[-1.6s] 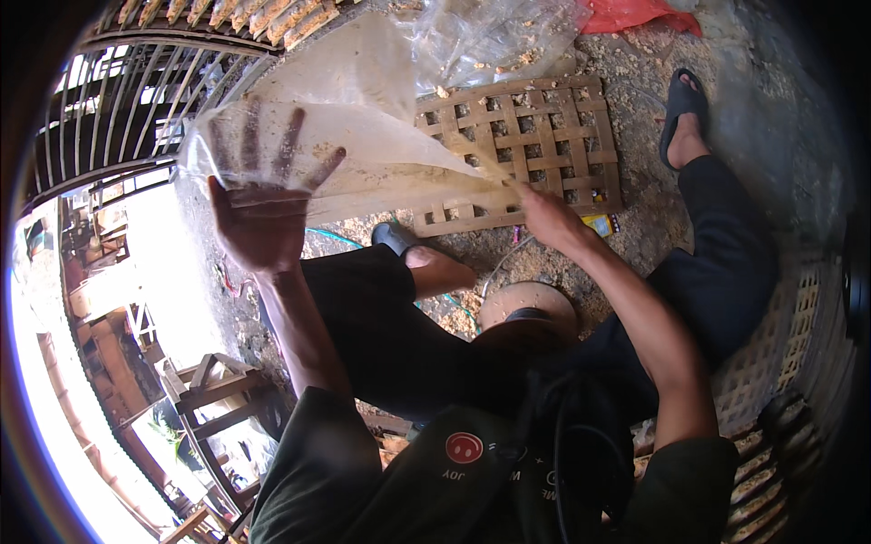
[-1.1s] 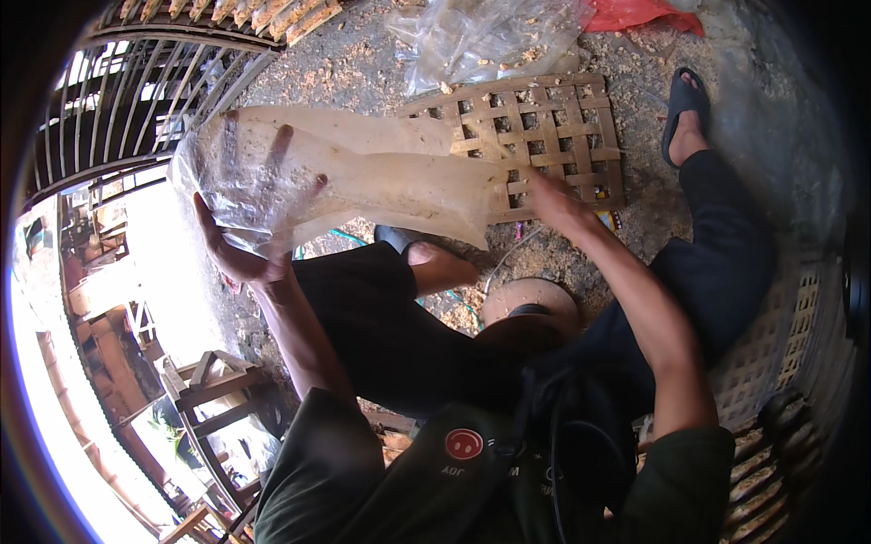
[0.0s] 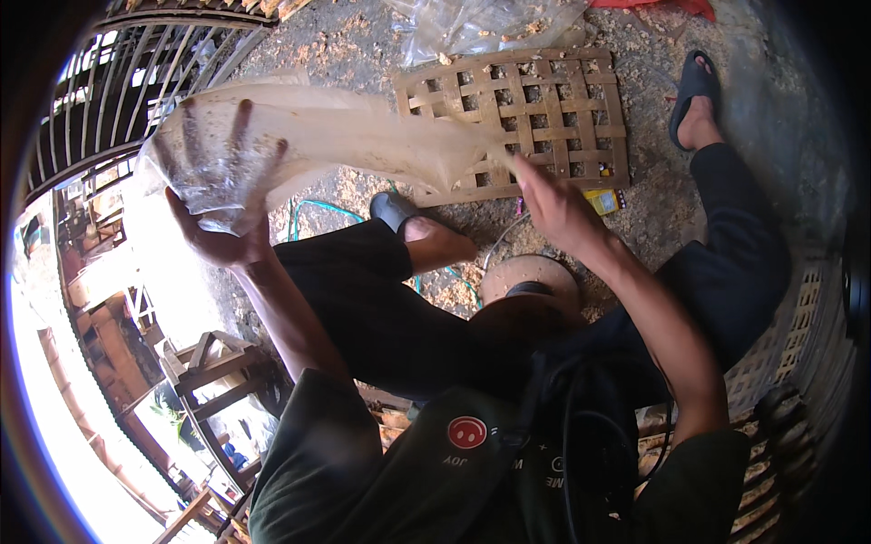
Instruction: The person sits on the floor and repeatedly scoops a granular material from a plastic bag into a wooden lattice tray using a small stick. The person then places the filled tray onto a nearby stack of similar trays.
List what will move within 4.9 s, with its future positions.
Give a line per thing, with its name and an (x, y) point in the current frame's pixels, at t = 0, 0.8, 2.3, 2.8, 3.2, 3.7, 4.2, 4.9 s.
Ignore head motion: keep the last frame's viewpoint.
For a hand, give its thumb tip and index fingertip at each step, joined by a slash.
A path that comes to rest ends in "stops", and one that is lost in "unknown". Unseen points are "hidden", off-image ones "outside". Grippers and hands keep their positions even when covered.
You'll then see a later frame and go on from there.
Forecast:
translucent plastic sheet: (320, 136) (308, 158) (363, 124) (336, 125) (312, 128) (280, 133) (324, 127) (329, 121)
flat wooden stick: (506, 158) (500, 171) (587, 168) (567, 202) (529, 279) stops
left hand: (167, 202)/(167, 130) (151, 253)/(148, 181) (199, 155)/(234, 82) unknown
right hand: (532, 183)/(524, 158) (529, 187)/(518, 157) (585, 183)/(607, 171) (605, 181)/(610, 177) (613, 240)/(619, 233) (409, 168)/(358, 109) (497, 140)/(474, 94) (472, 169)/(463, 128)

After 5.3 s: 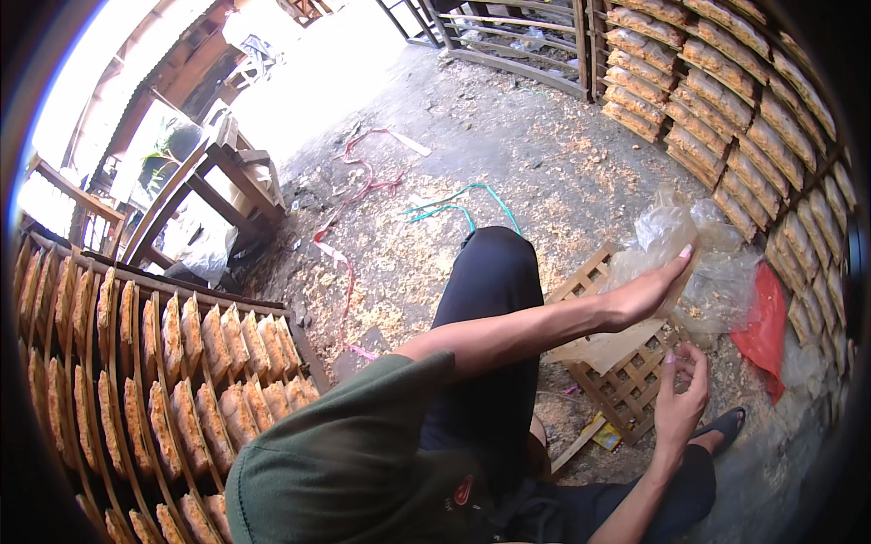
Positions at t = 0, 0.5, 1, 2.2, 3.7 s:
translucent plastic sheet: (640, 292) (657, 281) (655, 282) (645, 297) (705, 324)
left hand: (691, 249)/(689, 251) (695, 254)/(692, 260) (693, 243)/(675, 228) (608, 187)/(623, 197) (640, 183)/(633, 181)
right hand: (668, 359)/(684, 347) (649, 367)/(691, 348) (671, 353)/(683, 345) (723, 373)/(728, 368) (785, 369)/(790, 365)

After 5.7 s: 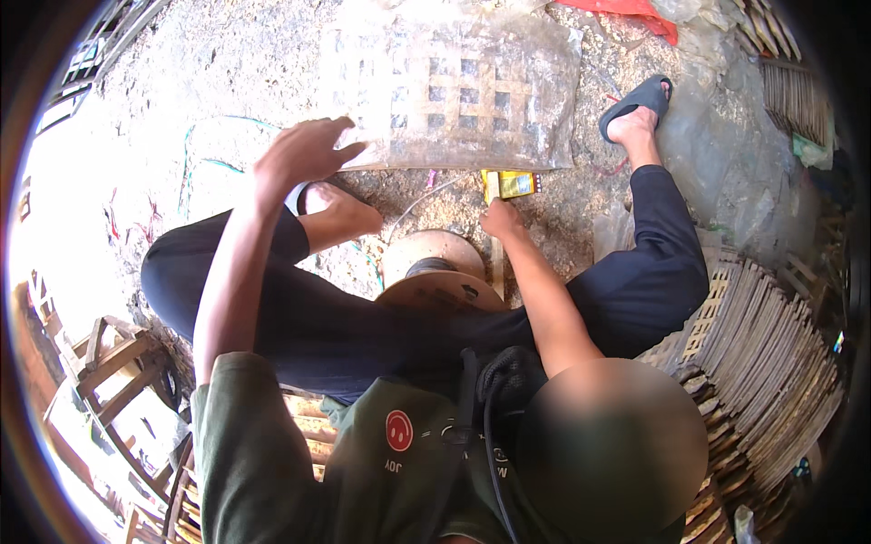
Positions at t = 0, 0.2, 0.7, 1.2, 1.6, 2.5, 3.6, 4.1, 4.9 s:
flat wooden stick: (495, 231) (497, 225) (479, 221) (533, 176) (533, 162) (540, 171) (500, 100) (409, 144) (392, 158)
left hand: (361, 146)/(346, 130) (333, 117)/(336, 92) (387, 173)/(386, 148) (388, 191)/(381, 163) (393, 176)/(384, 152) (383, 185)/(380, 159) (385, 184)/(383, 159) (375, 193)/(387, 159) (383, 192)/(387, 159)
right hand: (483, 216)/(496, 211) (485, 211)/(505, 199) (479, 212)/(483, 203) (530, 157)/(542, 153) (520, 163)/(528, 160) (535, 196)/(538, 184) (507, 129)/(509, 114) (470, 174)/(457, 157) (454, 171)/(443, 156)

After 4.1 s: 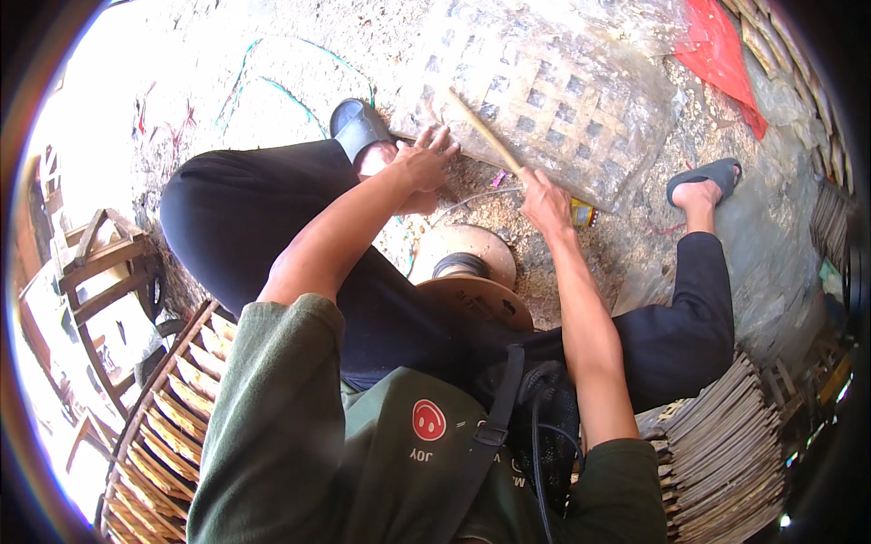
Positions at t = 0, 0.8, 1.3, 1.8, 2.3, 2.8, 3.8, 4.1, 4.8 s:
translucent plastic sheet: (538, 102) (538, 102) (538, 102) (538, 102) (560, 107) (563, 98) (571, 69) (628, 1) (724, 371)
flat wooden stick: (501, 147) (482, 158) (501, 143) (481, 153) (539, 229) (574, 246) stops
woven wooden lattice tray: (533, 109) (533, 109) (533, 109) (533, 109) (555, 120) (553, 104) (571, 69) (623, 5) (720, 377)
right hand: (535, 191)/(527, 169) (522, 183)/(516, 164) (522, 186)/(518, 168) (518, 187)/(509, 168) (546, 265)/(550, 253) (562, 205)/(575, 205) (687, 310)/(687, 281) (669, 369)/(653, 312) (649, 437)/(670, 419)

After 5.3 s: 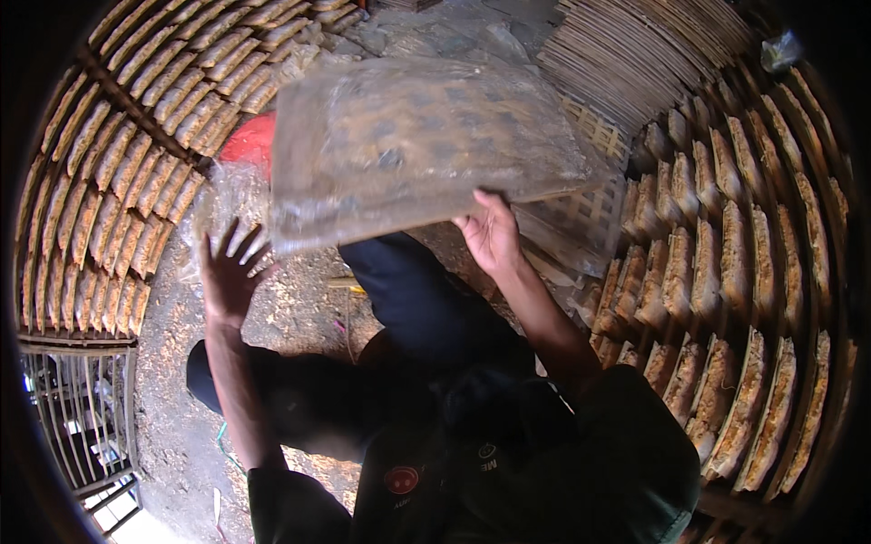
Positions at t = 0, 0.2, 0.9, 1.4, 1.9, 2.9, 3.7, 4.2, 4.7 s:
translucent plastic sheet: (415, 147) (482, 133) (517, 171) (437, 241) stops
woven wooden lattice tray: (419, 150) (482, 136) (518, 173) (440, 242) stops
translucent plastic sheet: (231, 201) (231, 201) (231, 201) (231, 201) (231, 201) (181, 253) (188, 251) (183, 243) (152, 276)
left hand: (204, 233)/(242, 219) (180, 255)/(210, 233) (184, 292)/(209, 268) (241, 281)/(255, 279) (256, 315)/(246, 309) (259, 313)/(259, 312) (241, 317)/(234, 319) (229, 304)/(222, 304) (214, 267)/(204, 265)
right hand: (479, 191)/(470, 179) (528, 177)/(521, 172) (563, 185)/(559, 178) (574, 185)/(551, 205) (269, 174)/(267, 177) (237, 179)/(239, 174) (225, 159)/(225, 157) (212, 141)/(215, 138) (194, 177)/(194, 176)

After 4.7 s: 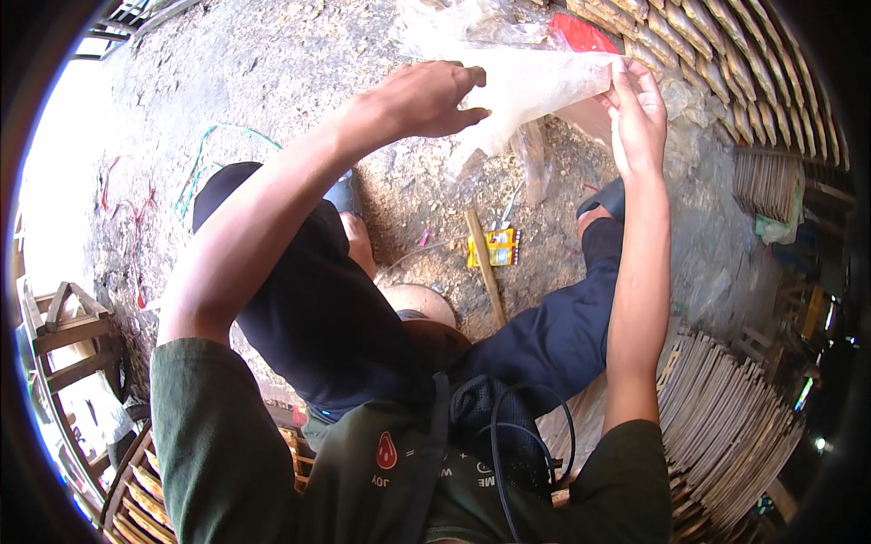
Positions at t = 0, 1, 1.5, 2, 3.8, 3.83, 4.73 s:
flat wooden stick: (486, 268) (486, 268) (486, 268) (486, 268) (485, 266) (486, 264) (457, 212)
translucent plastic sheet: (531, 92) (525, 98) (466, 130) (499, 111) (327, 128) (332, 125) (320, 111)
left hand: (486, 110)/(477, 80) (519, 90)/(507, 79) (495, 36)/(484, 32) (521, 96)/(493, 64) (280, 33)/(304, 29) (279, 35)/(300, 32) outside/(303, 2)
right hand: (620, 66)/(614, 58) (630, 74)/(592, 58) (547, 95)/(531, 85) (598, 43)/(561, 30) (485, 300)/(493, 291) (485, 301)/(494, 293) (456, 238)/(456, 226)

